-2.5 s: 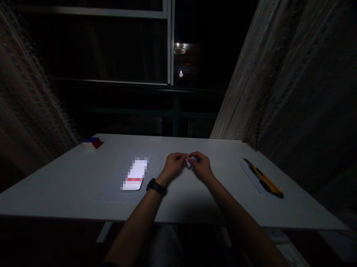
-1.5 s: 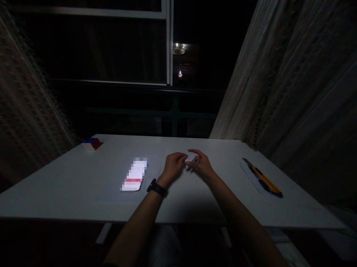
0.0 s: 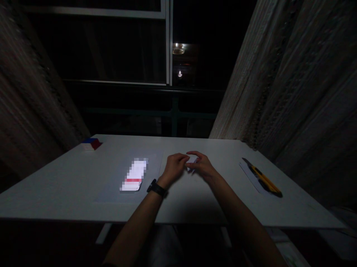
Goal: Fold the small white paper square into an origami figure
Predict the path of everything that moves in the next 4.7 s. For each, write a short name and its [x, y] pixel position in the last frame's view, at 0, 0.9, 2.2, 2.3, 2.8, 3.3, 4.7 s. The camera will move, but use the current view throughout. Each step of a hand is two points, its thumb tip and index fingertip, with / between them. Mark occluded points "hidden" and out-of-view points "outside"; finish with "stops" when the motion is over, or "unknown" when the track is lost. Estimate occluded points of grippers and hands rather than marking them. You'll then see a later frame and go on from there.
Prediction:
right hand: [187, 165]/[186, 154] [189, 167]/[188, 157] [188, 165]/[188, 158] [188, 165]/[188, 157] [187, 164]/[191, 158] [188, 164]/[192, 159] [189, 169]/[189, 158]

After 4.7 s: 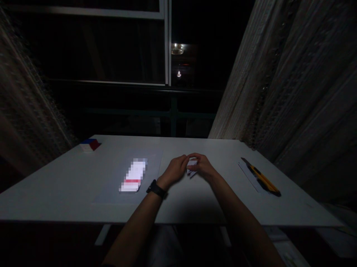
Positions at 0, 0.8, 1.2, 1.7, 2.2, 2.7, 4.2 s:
small folded white paper: [191, 165] [189, 170] [189, 171] [192, 167] [191, 166] [188, 165] [186, 163]
right hand: [187, 169]/[188, 159] [191, 168]/[188, 159] [186, 175]/[182, 161] [189, 167]/[188, 155] [187, 170]/[186, 159] [190, 160]/[190, 162] [188, 155]/[189, 163]

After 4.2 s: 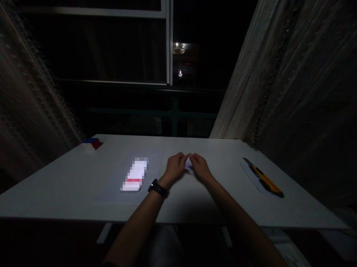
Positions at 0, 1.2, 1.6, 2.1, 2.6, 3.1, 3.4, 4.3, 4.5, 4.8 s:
small folded white paper: [188, 162] [192, 171] [193, 171] [191, 171] [187, 160] stops
left hand: [187, 156]/[186, 162] [195, 170]/[187, 175] [195, 170]/[189, 173] [193, 165]/[187, 171] [188, 156]/[186, 155] [188, 154]/[185, 160] [186, 153]/[184, 158] [188, 156]/[186, 160] [187, 155]/[185, 158] [190, 156]/[187, 154]
right hand: [189, 155]/[191, 163] [189, 162]/[190, 167] [191, 161]/[190, 164] [190, 162]/[192, 166] [192, 158]/[190, 155] [190, 159]/[192, 161] [189, 162]/[190, 160] [191, 158]/[193, 158] [191, 159]/[192, 156] [191, 158]/[191, 155]

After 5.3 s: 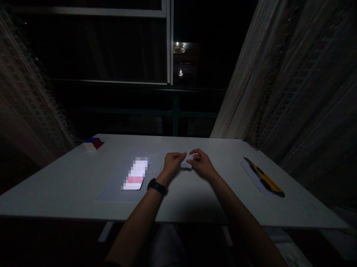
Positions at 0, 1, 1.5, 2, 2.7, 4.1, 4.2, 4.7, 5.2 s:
left hand: [187, 154]/[185, 161] [182, 151]/[184, 152] [187, 156]/[186, 155] [188, 159]/[185, 157] [190, 160]/[190, 156] [187, 157]/[188, 158] stops
right hand: [188, 161]/[190, 155] [190, 163]/[190, 155] [189, 164]/[188, 160] [188, 163]/[186, 161] [189, 158]/[190, 159] stops

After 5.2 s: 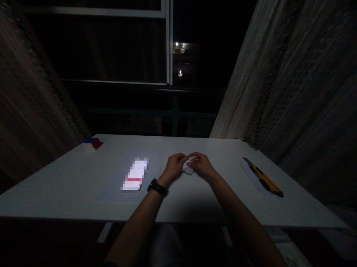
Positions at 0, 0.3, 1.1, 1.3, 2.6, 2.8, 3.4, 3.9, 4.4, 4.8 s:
right hand: [187, 165]/[188, 158] [188, 165]/[189, 159] [188, 165]/[189, 157] [188, 164]/[189, 157] [187, 164]/[189, 161] [186, 162]/[188, 160] [186, 162]/[187, 163] [186, 165]/[191, 166] [188, 166]/[192, 158] [188, 164]/[189, 158]

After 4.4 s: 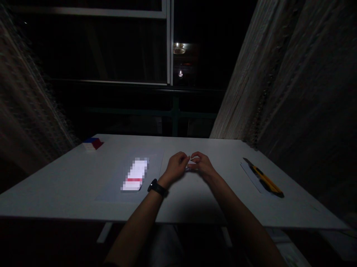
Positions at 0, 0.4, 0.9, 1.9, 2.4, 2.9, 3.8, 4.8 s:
right hand: [188, 166]/[192, 158] [188, 164]/[189, 158] [187, 165]/[187, 156] [187, 165]/[188, 157] [187, 169]/[186, 158] [190, 166]/[189, 155] [189, 166]/[187, 160] [187, 169]/[185, 165]

